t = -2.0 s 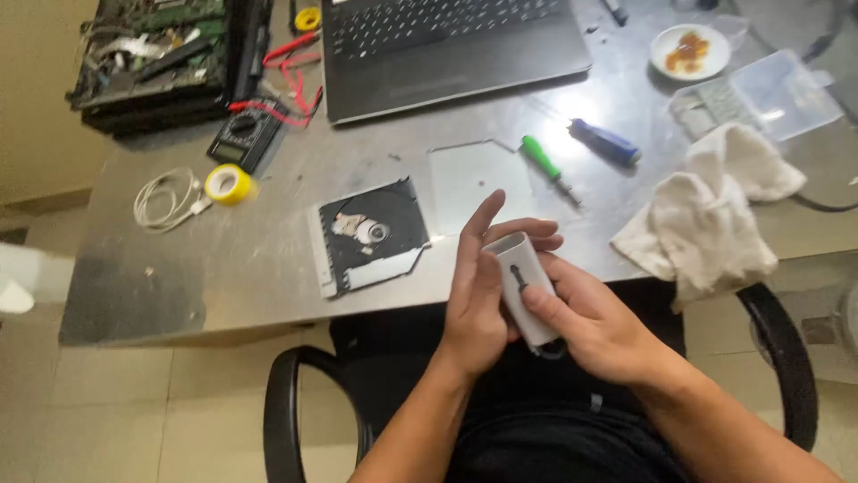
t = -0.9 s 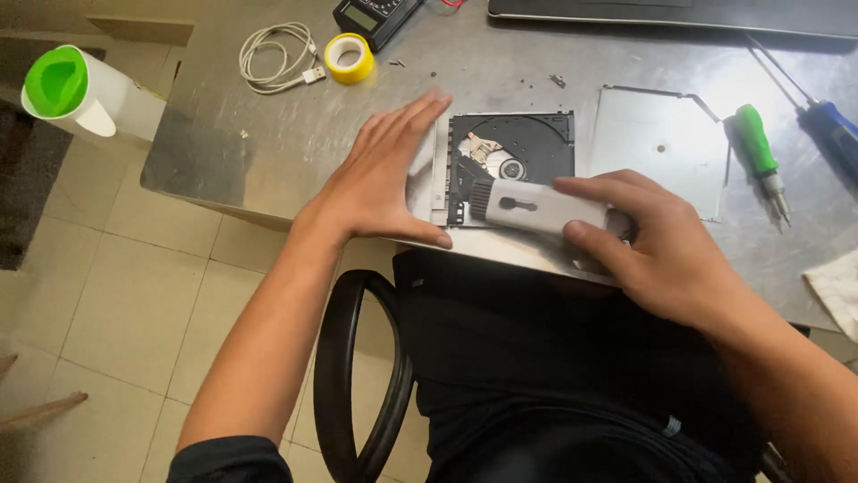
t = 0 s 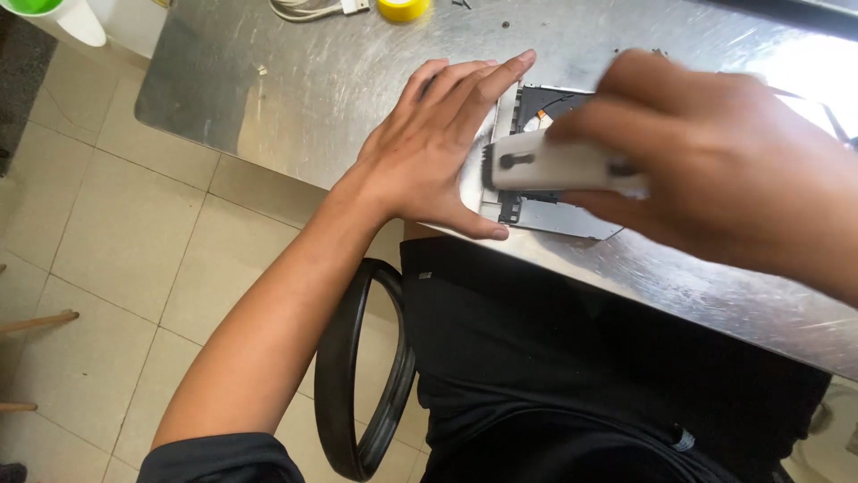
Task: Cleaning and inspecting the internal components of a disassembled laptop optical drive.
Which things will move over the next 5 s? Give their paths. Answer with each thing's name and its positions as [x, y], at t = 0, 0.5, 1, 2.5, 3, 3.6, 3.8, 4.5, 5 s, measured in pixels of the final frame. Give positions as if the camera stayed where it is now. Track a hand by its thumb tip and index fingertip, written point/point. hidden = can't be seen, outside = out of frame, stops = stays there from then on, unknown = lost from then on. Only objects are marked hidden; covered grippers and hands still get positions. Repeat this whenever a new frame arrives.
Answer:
white cleaning brush: [563, 162] [507, 164] [520, 116] [503, 187] [532, 56] [500, 174] [534, 63] outside outside
laptop optical drive: [556, 181] [563, 198] [574, 176] [584, 213] [579, 163] [576, 188] [575, 163] [580, 157] [549, 152]
left hand: [499, 242]/[524, 60] [504, 239]/[505, 75] [499, 242]/[505, 95] [503, 243]/[501, 34] [500, 241]/[506, 29] [497, 239]/[506, 84] [497, 243]/[504, 35] [542, 165]/[510, 75] [512, 116]/[484, 51]
right hand: [589, 194]/[561, 136] [503, 188]/[493, 144] [515, 135]/[523, 97] [502, 217]/[505, 177] [520, 89]/[525, 26] [498, 204]/[486, 164] [522, 63]/[530, 32] outside outside

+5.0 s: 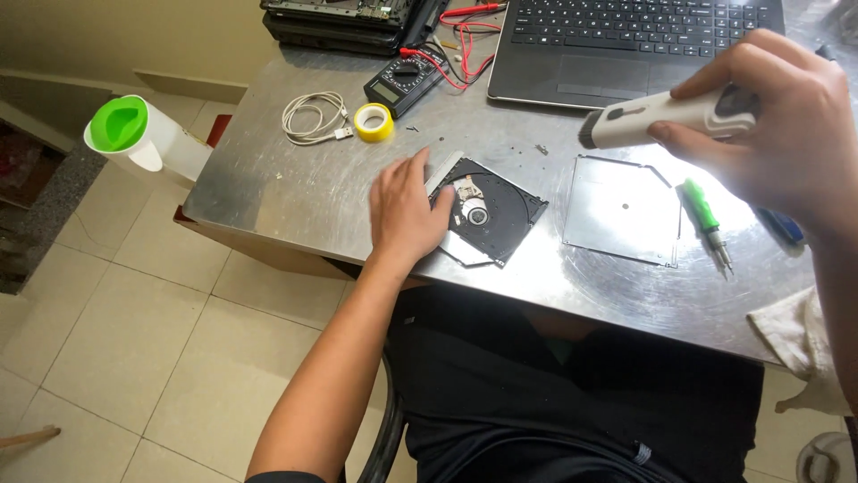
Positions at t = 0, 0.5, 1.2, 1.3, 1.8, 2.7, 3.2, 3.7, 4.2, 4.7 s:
white cleaning brush: [664, 118] [704, 156] [611, 232] [583, 229] [489, 238] [484, 188] [474, 179] [497, 209] [477, 244] [487, 320]
laptop optical drive: [483, 212] [488, 180] [476, 256] [474, 258] [470, 269] [486, 267] [480, 266] [476, 267] [465, 267] [473, 259]
left hand: [450, 188]/[427, 151] [446, 156]/[443, 125] [419, 296]/[409, 263] [424, 306]/[405, 288] [473, 311]/[481, 312] [457, 307]/[468, 304] [449, 304]/[460, 305] [444, 303]/[455, 306] stops
right hand: [657, 125]/[683, 98] [697, 164]/[736, 125] [617, 237]/[656, 172] [588, 245]/[615, 168] [496, 268]/[478, 187] [494, 208]/[478, 141] [483, 203]/[447, 146] [509, 229]/[480, 166] [498, 268]/[465, 229] [507, 336]/[477, 296]

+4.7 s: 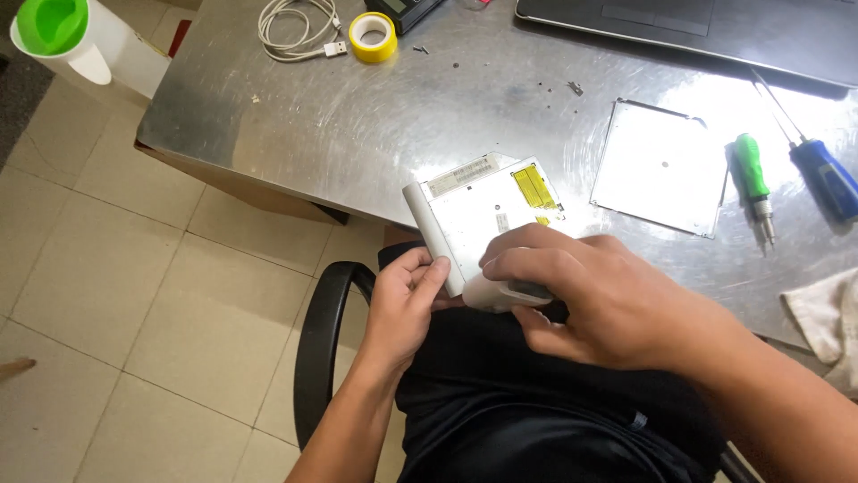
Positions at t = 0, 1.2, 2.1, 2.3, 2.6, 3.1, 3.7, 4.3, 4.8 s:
white cleaning brush: [504, 293] [643, 257] [647, 312] [744, 273] [763, 274] [809, 278] [708, 278] [613, 368] [716, 315]
laptop optical drive: [485, 217] [488, 207] [518, 213] [524, 220] [559, 248] [554, 269] [536, 259] [528, 231] [533, 237]
left hand: [447, 260]/[457, 265] [474, 277]/[471, 252] [489, 282]/[486, 257] [496, 290]/[495, 265] [503, 295]/[502, 263] [491, 255]/[506, 257] [498, 294]/[509, 266] [500, 300]/[505, 277] [505, 302]/[511, 274]
right hand: [524, 312]/[496, 265] [640, 275]/[733, 269] [639, 324]/[734, 373] [748, 296]/outside [773, 305]/outside outside [714, 283]/[819, 263] [616, 403]/[677, 377] [702, 337]/[806, 340]

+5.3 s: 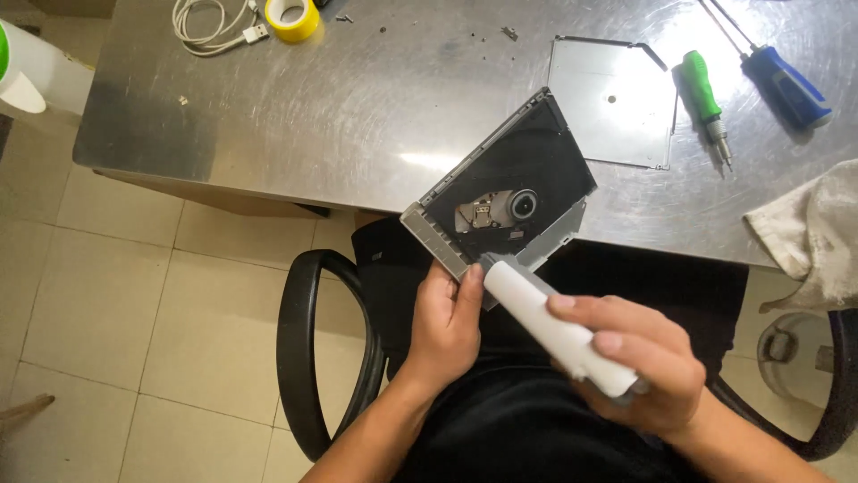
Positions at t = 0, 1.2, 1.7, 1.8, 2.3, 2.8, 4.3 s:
white cleaning brush: [556, 326] [571, 276] [603, 356] [677, 288] [730, 264] [752, 195] [649, 232]
laptop optical drive: [503, 199] [541, 215] [550, 203] [566, 209] [557, 240] [541, 243] [446, 191]
left hand: [476, 267]/[486, 242] [498, 283]/[500, 282] [482, 293]/[487, 262] [494, 290]/[500, 245] [477, 287]/[499, 249] [455, 277]/[487, 246] [434, 227]/[427, 187]
right hand: [565, 375]/[609, 344] [576, 325]/[651, 302] [628, 401]/[719, 376] [670, 334]/[695, 399] [845, 381]/[611, 317] [822, 142]/[741, 149] [688, 258]/[779, 228]

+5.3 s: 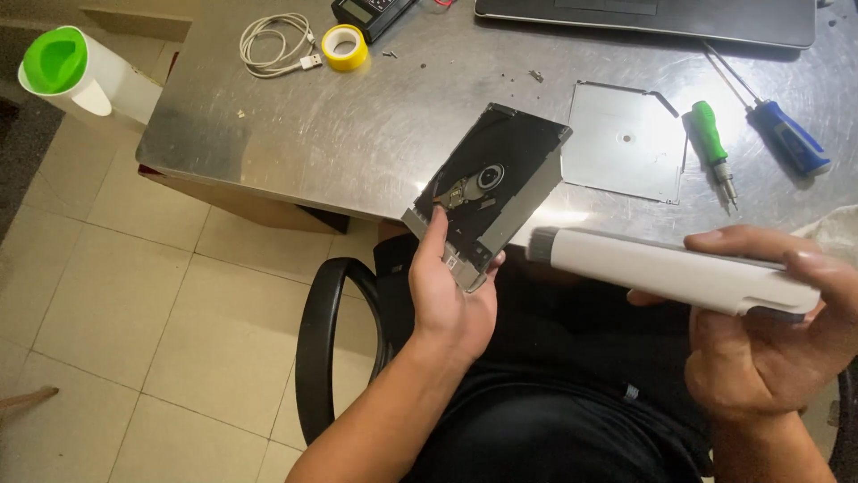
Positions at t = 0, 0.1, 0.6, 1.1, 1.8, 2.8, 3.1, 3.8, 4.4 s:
white cleaning brush: [668, 272] [645, 286] [592, 315] [632, 302] [619, 274] [608, 270] [600, 288] outside outside
laptop optical drive: [488, 193] [485, 191] [462, 180] [492, 168] [534, 167] [478, 162] [474, 161] [517, 102] [509, 98]
left hand: [439, 211]/[463, 198] [436, 208]/[459, 199] [417, 216]/[435, 189] [416, 200]/[468, 173] [467, 197]/[512, 186] [420, 205]/[453, 177] [418, 206]/[447, 176] [466, 142]/[495, 107] [469, 127]/[487, 100]
right hand: [709, 295]/[797, 265] [691, 317]/[772, 287] [609, 344]/[682, 328] [681, 320]/[732, 278] [678, 284]/[707, 199] [635, 293]/[699, 266] [635, 313]/[699, 275] outside [831, 237]/[830, 192]

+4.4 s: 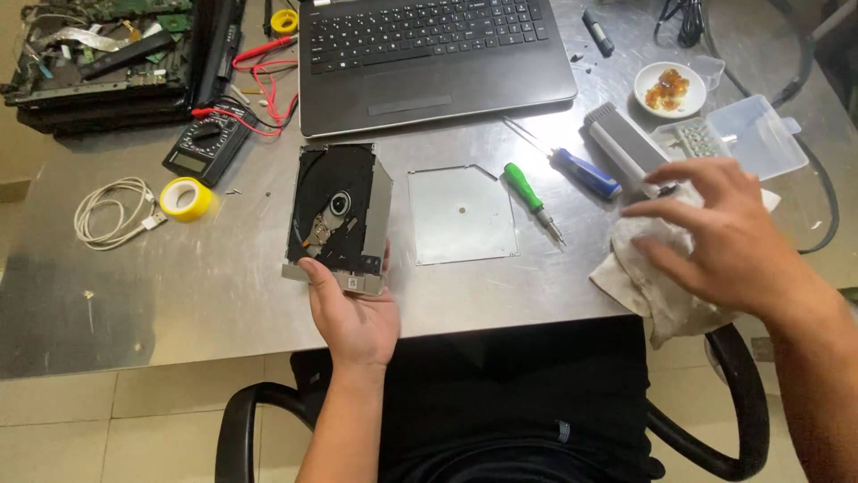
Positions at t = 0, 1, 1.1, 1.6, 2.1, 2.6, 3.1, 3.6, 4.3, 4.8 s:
white cloth: [657, 275] [689, 250] [619, 279] [501, 304] [506, 305] [489, 310] stops
blue-handled screwdriver: [576, 168] [576, 168] [576, 168] [576, 168] [576, 168] [569, 165] [602, 208] [524, 339] [516, 332] [489, 345]
left hand: [303, 262]/[325, 222] [302, 263]/[336, 223] [300, 265]/[335, 223] [297, 267]/[333, 236] [304, 270]/[353, 240] [311, 266]/[340, 260] [310, 265]/[333, 237] [306, 263]/[319, 231] [295, 275]/[318, 236] [300, 274]/[324, 231]
right hand: [637, 254]/[622, 218] [740, 166]/[744, 188] [650, 211]/[659, 216] [397, 290]/[399, 272] [404, 301]/[396, 294] [564, 175]/[580, 139] [582, 220]/[582, 195] [517, 351]/[521, 332] [509, 347]/[518, 328] [494, 364]/[435, 300]

